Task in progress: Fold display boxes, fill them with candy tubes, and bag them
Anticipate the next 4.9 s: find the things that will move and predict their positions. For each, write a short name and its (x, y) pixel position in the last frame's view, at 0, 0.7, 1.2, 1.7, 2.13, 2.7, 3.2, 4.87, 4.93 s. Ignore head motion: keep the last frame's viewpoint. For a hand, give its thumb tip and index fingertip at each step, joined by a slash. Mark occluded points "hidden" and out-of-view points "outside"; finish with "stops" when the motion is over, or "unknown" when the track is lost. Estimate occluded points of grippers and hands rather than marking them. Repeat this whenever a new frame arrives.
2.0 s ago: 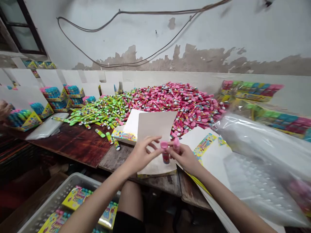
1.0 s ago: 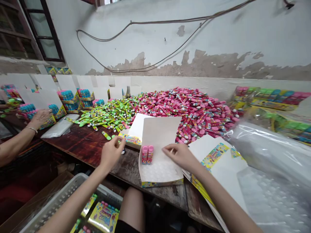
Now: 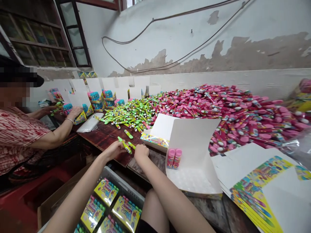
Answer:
green candy tube: (124, 144) (144, 150) (177, 178) (177, 183) (173, 170) (175, 172) (178, 177) (189, 181) (189, 181)
green candy tube: (133, 146) (167, 157) (187, 180) (184, 182) (183, 177) (185, 181) (191, 179) (198, 182) (198, 182)
left hand: (125, 147)/(125, 145) (148, 143)/(150, 147) (180, 180)/(180, 174) (176, 180)/(174, 165) (137, 126)/(134, 122) (174, 165)/(169, 165) (182, 174)/(176, 170) (169, 160)/(170, 156) (152, 144)/(153, 145)
right hand: (134, 151)/(137, 150) (163, 156)/(162, 155) (186, 185)/(185, 181) (185, 189)/(183, 174) (199, 175)/(198, 166) (185, 183)/(183, 181) (195, 177)/(193, 178) (197, 177)/(192, 164) (201, 177)/(197, 164)

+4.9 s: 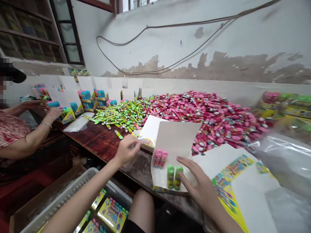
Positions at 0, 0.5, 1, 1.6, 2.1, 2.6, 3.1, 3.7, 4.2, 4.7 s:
green candy tube: hidden hidden hidden (113, 140) (113, 138) (170, 152) (170, 158) (168, 155) (165, 153) (165, 153)
green candy tube: hidden hidden hidden (126, 151) (146, 168) (180, 154) (174, 158) (173, 155) stops
green candy tube: hidden hidden hidden hidden (119, 146) (119, 146) (119, 146) (117, 146) (113, 146) (149, 148)
green candy tube: hidden hidden hidden hidden (136, 153) (136, 153) (136, 153) (136, 153) (132, 148) (173, 155)
left hand: (139, 143)/(140, 144) (135, 125)/(133, 122) (133, 136)/(133, 134) (119, 141)/(114, 138) (110, 139)/(108, 142) (168, 148)/(166, 149) (169, 155)/(167, 155) (126, 139)/(122, 142) (117, 145)/(117, 142) (155, 140)/(153, 143)

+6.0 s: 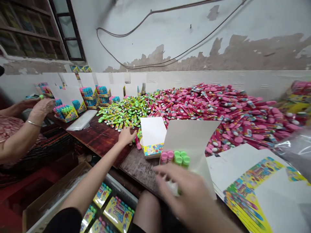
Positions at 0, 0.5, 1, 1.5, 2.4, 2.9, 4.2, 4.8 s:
green candy tube: hidden (127, 128) (119, 134) (127, 130) (176, 166) (178, 166) (179, 168) (179, 168)
green candy tube: hidden (132, 139) (122, 145) (169, 175) (191, 164) (188, 166) stops
green candy tube: hidden hidden hidden (127, 149) (127, 149) (127, 149) (117, 152) (178, 163)
green candy tube: hidden hidden hidden (132, 147) (132, 147) (132, 147) (130, 149) (198, 167)
left hand: (136, 131)/(132, 129) (133, 131)/(129, 130) (124, 134)/(123, 135) (131, 133)/(131, 130) (182, 163)/(185, 162) (182, 165)/(183, 163) (124, 145)/(121, 147) (185, 160)/(183, 160)
right hand: (159, 176)/(153, 171) (122, 169)/(124, 154) (121, 149)/(125, 144) (171, 188)/(171, 169) (196, 163)/(192, 161) (193, 165)/(194, 167) (135, 155)/(134, 152) (206, 164)/(206, 166)

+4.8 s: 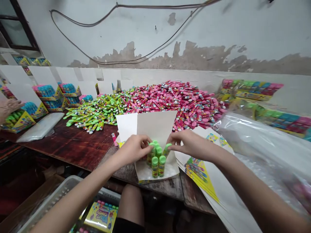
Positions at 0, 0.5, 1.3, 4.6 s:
green candy tube: (151, 151) (157, 157) stops
green candy tube: (166, 150) (162, 155) stops
left hand: (154, 147)/(152, 147) (156, 157)/(155, 157) (118, 135)/(112, 138) (190, 131)/(186, 128)
right hand: (169, 146)/(169, 147) (163, 157)/(164, 156) unknown

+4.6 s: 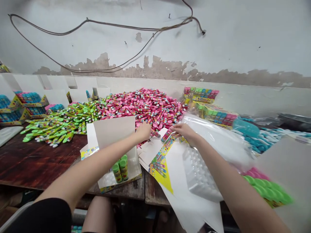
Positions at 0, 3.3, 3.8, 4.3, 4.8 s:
pink candy tube: (155, 133) (91, 161) hidden hidden hidden
pink candy tube: (168, 135) (98, 158) hidden hidden hidden
pink candy tube: hidden (105, 142) (102, 161) hidden hidden
pink candy tube: hidden (128, 131) (110, 159) hidden hidden
left hand: (151, 133)/(149, 131) (101, 137)/(103, 138) (103, 160)/(101, 162) (140, 137)/(143, 136) (152, 133)/(153, 135)
right hand: (168, 129)/(170, 130) (129, 124)/(134, 125) (109, 161)/(112, 156) (149, 128)/(147, 127) (154, 116)/(153, 116)

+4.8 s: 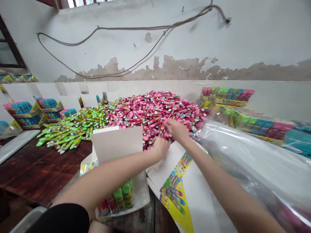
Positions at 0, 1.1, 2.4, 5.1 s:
pink candy tube: hidden hidden (40, 191) (18, 163)
pink candy tube: hidden hidden (52, 187) (27, 162)
green candy tube: (119, 199) (119, 199) (59, 230) (19, 185)
green candy tube: (127, 196) (127, 196) (77, 210) (30, 182)
green candy tube: hidden hidden (63, 183) (37, 159)
green candy tube: hidden hidden (66, 183) (45, 158)
green candy tube: hidden hidden (61, 191) (34, 164)
green candy tube: hidden hidden (64, 191) (43, 163)
green candy tube: hidden hidden (58, 201) (30, 169)
green candy tube: hidden hidden (69, 198) (39, 169)
green candy tube: hidden hidden (59, 213) (26, 175)
green candy tube: hidden hidden (73, 205) (36, 173)
pink candy tube: (111, 204) (111, 204) (49, 227) (10, 187)
pink candy tube: hidden hidden (17, 213) (9, 173)
pink candy tube: hidden hidden (35, 206) (20, 170)
pink candy tube: (156, 140) (68, 208) (10, 226) (2, 179)
pink candy tube: (168, 126) (90, 195) (30, 216) (15, 175)
left hand: (164, 145)/(165, 147) (101, 189)/(101, 191) (72, 229)/(54, 195) (87, 159)/(97, 156)
right hand: (166, 124)/(165, 124) (110, 183)/(112, 181) (72, 206)/(97, 182) unknown

